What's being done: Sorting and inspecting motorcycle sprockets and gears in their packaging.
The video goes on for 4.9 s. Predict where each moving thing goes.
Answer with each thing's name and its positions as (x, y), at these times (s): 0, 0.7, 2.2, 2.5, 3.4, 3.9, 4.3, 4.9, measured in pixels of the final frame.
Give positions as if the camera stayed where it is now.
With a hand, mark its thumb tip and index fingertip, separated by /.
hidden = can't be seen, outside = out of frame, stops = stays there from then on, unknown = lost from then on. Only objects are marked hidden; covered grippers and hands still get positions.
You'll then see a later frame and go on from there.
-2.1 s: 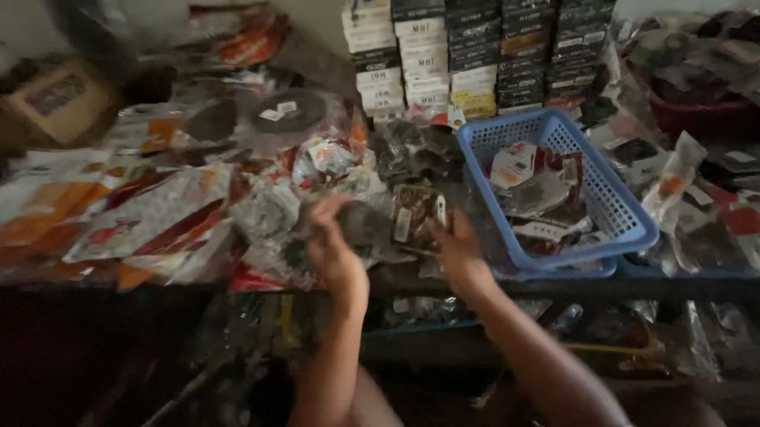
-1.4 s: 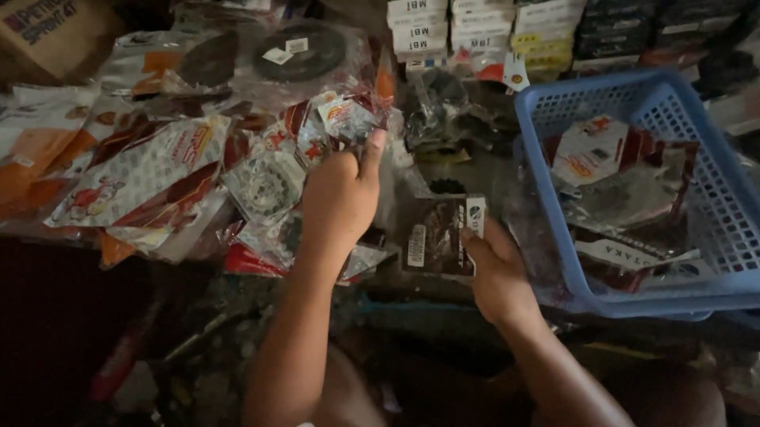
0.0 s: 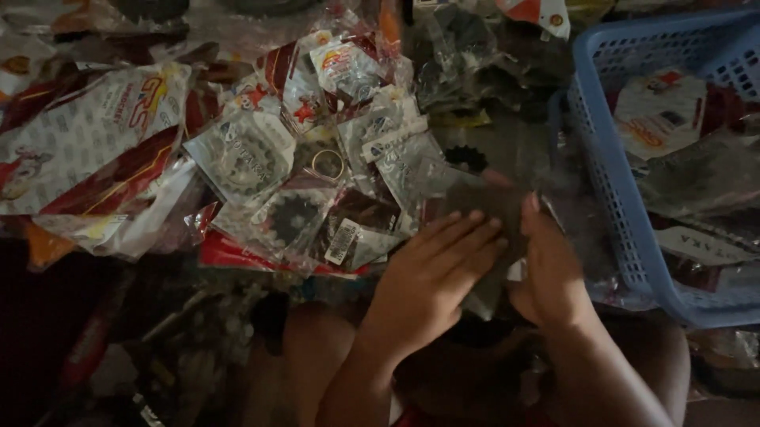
grey wiping cloth: (487, 231) (330, 253) (374, 262) (364, 245) (495, 29) (452, 138) (423, 212) (383, 158)
maroon Otaka sprocket packet: (505, 243) (458, 220) (453, 228) (444, 217) (623, 84) stops
maroon Otaka sprocket packet: hidden hidden hidden hidden (466, 197) (454, 204) (464, 224) (465, 205)
left hand: (475, 277)/(499, 242) (360, 231)/(344, 231) (423, 239)/(404, 225) (430, 214)/(393, 211) (473, 55)/(486, 7) (413, 201)/(406, 177) (421, 213)/(422, 189) (405, 130)/(379, 89)
right hand: (532, 200)/(488, 182) (494, 222)/(515, 199) (507, 218)/(478, 195) (483, 228)/(475, 224) (467, 244)/(451, 234) (479, 221)/(465, 194) (485, 219)/(498, 161) (490, 220)/(475, 188)

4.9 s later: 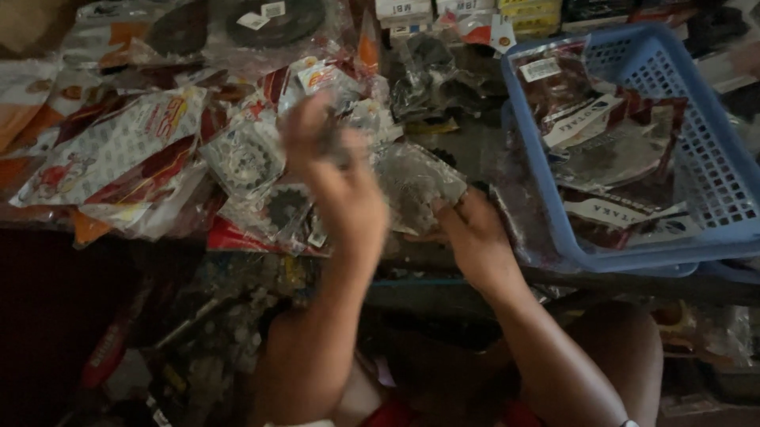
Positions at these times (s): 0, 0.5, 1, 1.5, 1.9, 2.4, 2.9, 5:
grey wiping cloth: (336, 142) (428, 222) (440, 225) (430, 225) (424, 225) (347, 224) (431, 239) hidden
maroon Otaka sprocket packet: (416, 190) (440, 193) (428, 188) (413, 198) (434, 215) (403, 220) (441, 216) (602, 112)
left hand: (351, 122)/(330, 94) (433, 234)/(431, 170) (439, 227)/(447, 171) (422, 223)/(431, 187) (422, 229)/(421, 178) (382, 207)/(361, 201) (442, 228)/(443, 185) unknown
right hand: (440, 204)/(430, 180) (437, 184)/(444, 167) (436, 186)/(445, 159) (406, 195)/(424, 173) (426, 217)/(434, 199) (419, 218)/(414, 204) (446, 214)/(439, 199) (431, 212)/(412, 171)

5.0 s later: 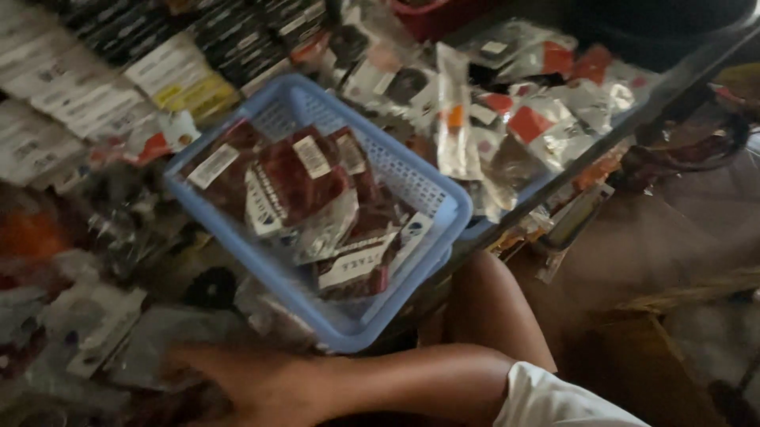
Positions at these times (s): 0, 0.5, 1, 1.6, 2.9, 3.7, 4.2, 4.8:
maroon Otaka sprocket packet: hidden hidden hidden hidden outside (193, 372) (195, 412) (190, 402)
right hand: outside/(170, 373) (212, 385)/(208, 360) (233, 352)/(200, 331) (213, 366)/(202, 313) (220, 394)/(219, 388) (230, 371)/(236, 350) (224, 398)/(220, 403) (209, 399)/(203, 387)

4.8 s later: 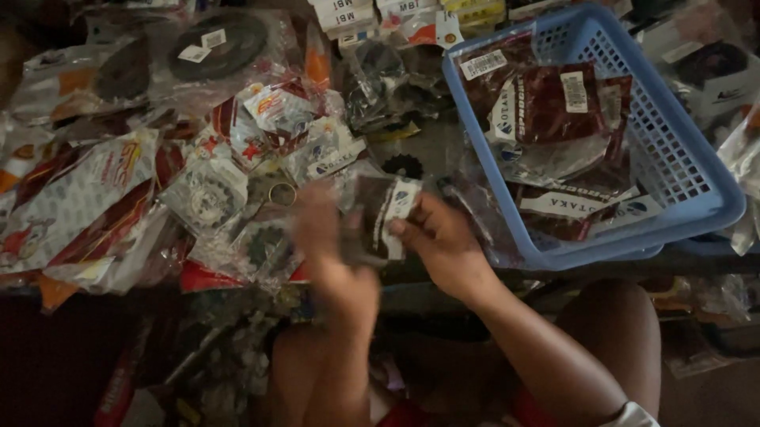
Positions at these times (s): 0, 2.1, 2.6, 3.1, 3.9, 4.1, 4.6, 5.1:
grey wiping cloth: (350, 237) (652, 219) hidden hidden (254, 101) (294, 108) (319, 112) (432, 90)
blue plastic basket: (588, 136) (588, 136) (588, 136) (588, 136) (599, 124) (562, 84) (494, 30) outside
maroon Otaka sprocket packet: (386, 216) (594, 155) (527, 25) stops
maroon Otaka sprocket packet: (373, 186) (373, 186) (373, 186) (379, 199) (297, 56) (341, 89) (356, 88) (474, 96)
left hand: (358, 224)/(323, 190) (597, 221)/(687, 170) (337, 207)/(326, 175) (355, 214)/(353, 182) (267, 70)/(248, 65) (310, 92)/(298, 88) (329, 88)/(321, 86) (470, 75)/(466, 74)
right hand: (392, 225)/(389, 215) (455, 211)/(444, 216) (415, 205)/(400, 222) (414, 213)/(402, 211) (557, 238)/(562, 236) (573, 187)/(574, 179) (629, 52)/(585, 53) (483, 117)/(478, 136)

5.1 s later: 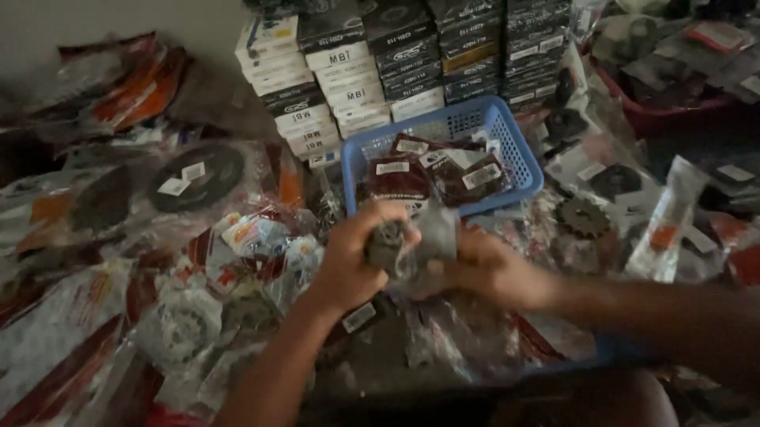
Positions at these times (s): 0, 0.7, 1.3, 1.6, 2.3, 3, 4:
grey wiping cloth: (385, 243) (425, 181) (468, 242) (466, 257) (378, 221) (363, 204) (474, 293)
maroon Otaka sprocket packet: (427, 243) (439, 273) (487, 255) (488, 252) (424, 216) (420, 226) (448, 230)
left hand: (420, 229)/(417, 229) (428, 205)/(434, 203) (458, 265)/(468, 235) (465, 275)/(471, 266) (412, 221)/(412, 198) (388, 211)/(381, 206) (483, 274)/(496, 246)
right hand: (438, 263)/(436, 278) (458, 244)/(425, 244) (498, 206)/(462, 209) (477, 200)/(443, 226) (481, 183)/(435, 221) (454, 246)/(439, 241) (498, 254)/(481, 245)

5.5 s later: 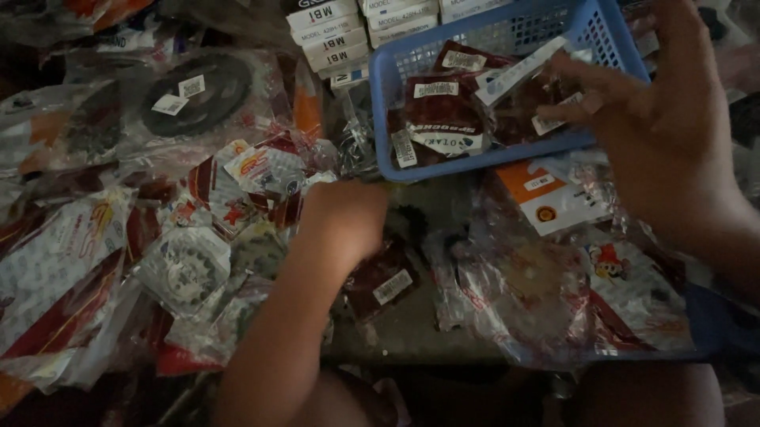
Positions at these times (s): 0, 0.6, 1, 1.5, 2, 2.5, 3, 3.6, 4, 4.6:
grey wiping cloth: hidden (410, 201) (340, 101) (536, 185) (517, 190) (490, 194) (427, 148) (459, 169) (510, 231) (434, 175)
maroon Otaka sprocket packet: (378, 275) (458, 238) (477, 197) (509, 183) (550, 165) (542, 186) (487, 180) (494, 196) (544, 209) (508, 201)
left hand: (359, 222)/(361, 221) (441, 219)/(453, 209) (368, 96)/(341, 86) (524, 226)/(549, 167) (530, 210)/(556, 172) (495, 194)/(495, 152) (467, 176)/(458, 161) (472, 161)/(455, 126) (532, 238)/(539, 169) (450, 166)/(451, 148)
right hand: (590, 108)/outside (485, 271)/(468, 243) (510, 183)/(491, 201) (592, 184)/(568, 163) (615, 112)/(544, 125) (585, 124)/(493, 153) (513, 216)/(525, 236) (512, 205)/(507, 222) (553, 202)/(533, 197) (540, 173)/(533, 168)

